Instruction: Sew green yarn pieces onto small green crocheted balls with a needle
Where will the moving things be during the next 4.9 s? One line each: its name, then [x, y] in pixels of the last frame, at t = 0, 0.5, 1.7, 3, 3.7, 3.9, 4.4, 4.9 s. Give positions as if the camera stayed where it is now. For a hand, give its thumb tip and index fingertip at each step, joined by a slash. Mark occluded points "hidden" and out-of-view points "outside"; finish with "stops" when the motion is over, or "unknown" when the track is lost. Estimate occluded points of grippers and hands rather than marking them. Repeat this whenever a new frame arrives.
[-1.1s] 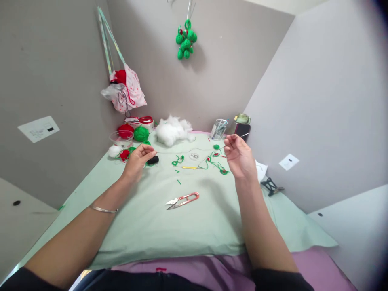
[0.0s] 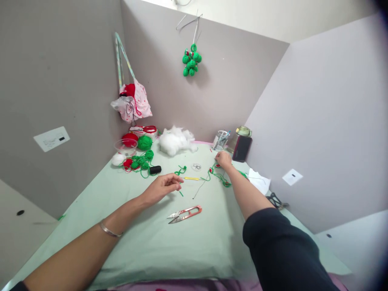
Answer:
small green crocheted ball: [203, 166] [181, 174] [174, 173] [178, 175] [180, 178] [179, 176] [182, 181] [176, 184]
needle with dark thread: [213, 166] [187, 177] [179, 183] [181, 180] [185, 182] [185, 180] [186, 184] [182, 183]
left hand: [180, 186]/[183, 183] [180, 176]/[181, 174] [172, 168]/[174, 172] [177, 174]/[179, 172] [181, 182]/[182, 173] [178, 179]/[181, 171] [182, 185]/[185, 177] [178, 187]/[180, 182]
right hand: [215, 157]/[218, 156] [185, 174]/[187, 174] [183, 184]/[180, 185] [183, 180]/[182, 182] [184, 181]/[184, 182] [186, 182]/[183, 180] [184, 184]/[184, 182] [186, 186]/[180, 179]

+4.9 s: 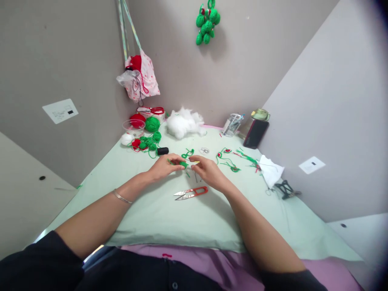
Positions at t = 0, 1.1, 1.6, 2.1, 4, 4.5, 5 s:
small green crocheted ball: [184, 164] [186, 164] [185, 164] [187, 161] [191, 164] [186, 156] [185, 153]
needle with dark thread: [189, 164] [192, 154] [238, 146] [246, 142] hidden [187, 184] [190, 162]
left hand: [186, 168]/[188, 163] [187, 164]/[189, 160] [185, 158]/[189, 159] [185, 164]/[191, 157] [191, 169]/[193, 163] [187, 162]/[191, 150] [185, 155]/[188, 148]
right hand: [193, 167]/[188, 160] [195, 152]/[195, 153] [242, 141]/[246, 141] [256, 144]/[258, 143] unknown

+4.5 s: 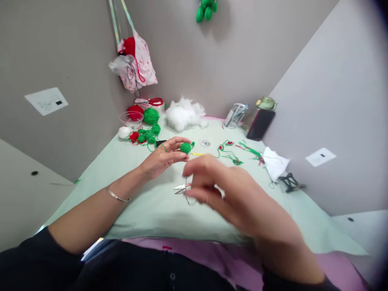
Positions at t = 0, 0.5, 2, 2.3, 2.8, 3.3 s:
needle with dark thread: [186, 178] [190, 155] [189, 154] [190, 155] [179, 172] [179, 172]
left hand: [186, 155]/[191, 142] [184, 147]/[187, 140] [187, 149]/[185, 144] [187, 151]/[185, 146] [183, 146]/[183, 143] [184, 148]/[184, 146]
right hand: [201, 210]/[195, 196] [193, 154]/[192, 158] [191, 155]/[189, 156] [191, 154]/[190, 157] [269, 146]/[264, 143] [272, 146]/[272, 148]

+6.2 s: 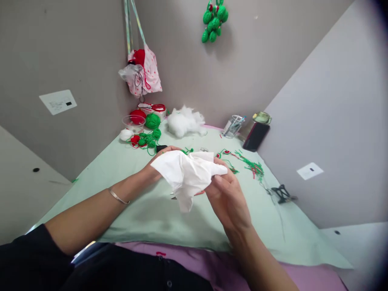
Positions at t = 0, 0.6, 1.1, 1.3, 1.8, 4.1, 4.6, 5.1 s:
small green crocheted ball: hidden [182, 154] [183, 153] [181, 151] [180, 150] [177, 144] [180, 148] [180, 147]
needle with dark thread: [177, 178] [177, 178] [177, 178] [177, 178] [176, 176] [249, 214] [250, 219] [250, 229]
white tissue: [187, 175] [252, 162] [271, 162] stops
left hand: [181, 155]/[181, 152] [182, 154]/[183, 151] [183, 152]/[185, 149] [181, 151]/[182, 147] [181, 151]/[183, 145] [178, 150]/[176, 140] [183, 154]/[176, 145] [181, 151]/[180, 144]
right hand: [215, 174]/[212, 161] [274, 164]/[275, 157] [217, 152]/[213, 155] [183, 172]/[182, 174] [180, 179]/[178, 182] outside/[243, 244] unknown

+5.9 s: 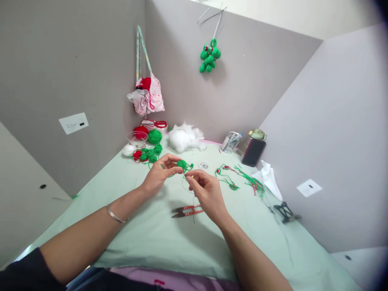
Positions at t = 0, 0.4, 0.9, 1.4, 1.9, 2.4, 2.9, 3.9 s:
small green crocheted ball: [182, 165] [182, 165] [185, 168] [185, 172] [187, 175] [185, 181] [182, 181] [185, 175]
needle with dark thread: [186, 174] [185, 174] [188, 173] [188, 168] [190, 169] [208, 164] [256, 157] [204, 170]
left hand: [183, 168]/[180, 161] [184, 169]/[180, 163] [186, 172]/[181, 168] [188, 178]/[186, 170] [190, 179]/[189, 172] [188, 186]/[189, 180] [181, 186]/[185, 181] [185, 172]/[187, 170]
right hand: [187, 177]/[184, 178] [188, 176]/[186, 177] [189, 174]/[189, 179] [189, 175]/[189, 175] [194, 171]/[194, 174] [210, 162]/[209, 164] [265, 154]/[260, 158] [209, 171]/[206, 170]

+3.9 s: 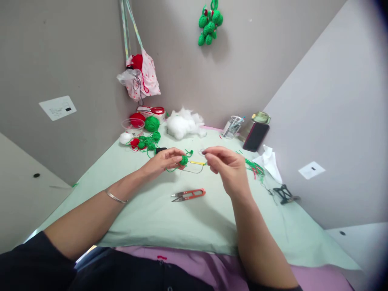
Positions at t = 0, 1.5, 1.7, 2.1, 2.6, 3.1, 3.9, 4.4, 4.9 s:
small green crocheted ball: [183, 161] [185, 160] [183, 161] [184, 166] [185, 165] [186, 163] [186, 163] [185, 164] [183, 170]
needle with dark thread: [203, 154] [188, 162] [187, 162] [232, 146] [308, 123] [193, 164] [191, 163] [191, 165] hidden
left hand: [183, 158]/[185, 156] [186, 164]/[186, 157] [187, 165]/[187, 159] [186, 170]/[188, 162] [186, 170]/[189, 164] [186, 168]/[189, 160] [188, 170]/[187, 161] [188, 170]/[188, 163] [188, 172]/[184, 169]
right hand: [207, 155]/[204, 154] [189, 164]/[190, 163] [188, 165]/[187, 167] [234, 142]/[233, 145] [297, 130]/[291, 136] [199, 163]/[195, 166] [194, 164]/[193, 167] [192, 165]/[193, 166] [191, 170]/[186, 168]

